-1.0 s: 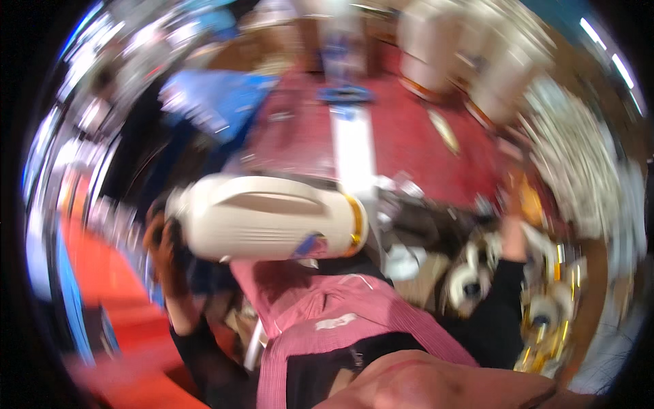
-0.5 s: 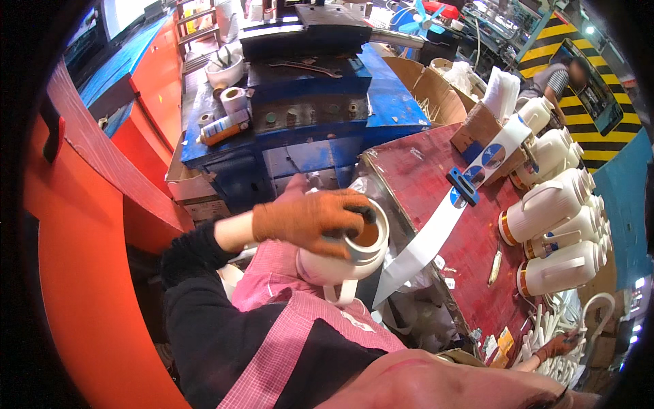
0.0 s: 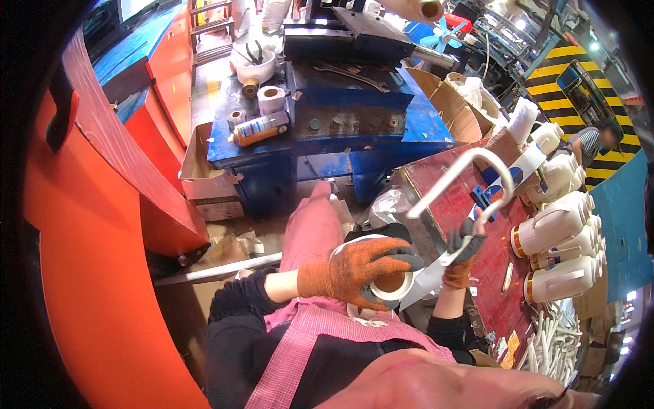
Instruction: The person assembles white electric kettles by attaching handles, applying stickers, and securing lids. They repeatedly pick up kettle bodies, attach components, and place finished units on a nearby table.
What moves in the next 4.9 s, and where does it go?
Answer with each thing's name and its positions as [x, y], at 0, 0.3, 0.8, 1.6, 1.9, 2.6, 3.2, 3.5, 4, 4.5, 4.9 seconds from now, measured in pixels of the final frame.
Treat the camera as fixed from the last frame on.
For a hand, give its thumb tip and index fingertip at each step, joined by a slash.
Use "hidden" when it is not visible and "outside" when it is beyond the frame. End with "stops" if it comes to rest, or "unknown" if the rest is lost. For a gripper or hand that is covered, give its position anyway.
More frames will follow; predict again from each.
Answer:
white kettle body: [370, 272] [365, 270] [339, 274] [354, 283] [370, 285] [459, 285] [562, 200] stops
white U-shaped handle: [476, 156] [435, 148] [421, 169] [386, 181] [395, 178] [464, 340] hidden hidden hidden hidden hidden
steel open-end wrench: [355, 77] [355, 77] [355, 77] [355, 77] [355, 77] [355, 77] [355, 77] [355, 77] [344, 83] [482, 34] [551, 1]
left hand: [385, 307]/[409, 264] [366, 311]/[384, 268] [345, 310]/[360, 265] [343, 230]/[343, 205] [352, 232]/[351, 203] [347, 217]/[351, 213] [313, 144]/[315, 133] [344, 85]/[346, 79] [340, 88]/[349, 87] [487, 34]/[483, 45] outside
right hand: [484, 225]/[479, 208] [450, 214]/[446, 198] [416, 229]/[417, 213] [389, 285]/[410, 237] [382, 310]/[388, 281] [528, 293]/[539, 273] [553, 227]/[568, 216] [376, 105]/[381, 83] [365, 105]/[364, 102] [511, 91]/[505, 66] [573, 27]/[570, 24]

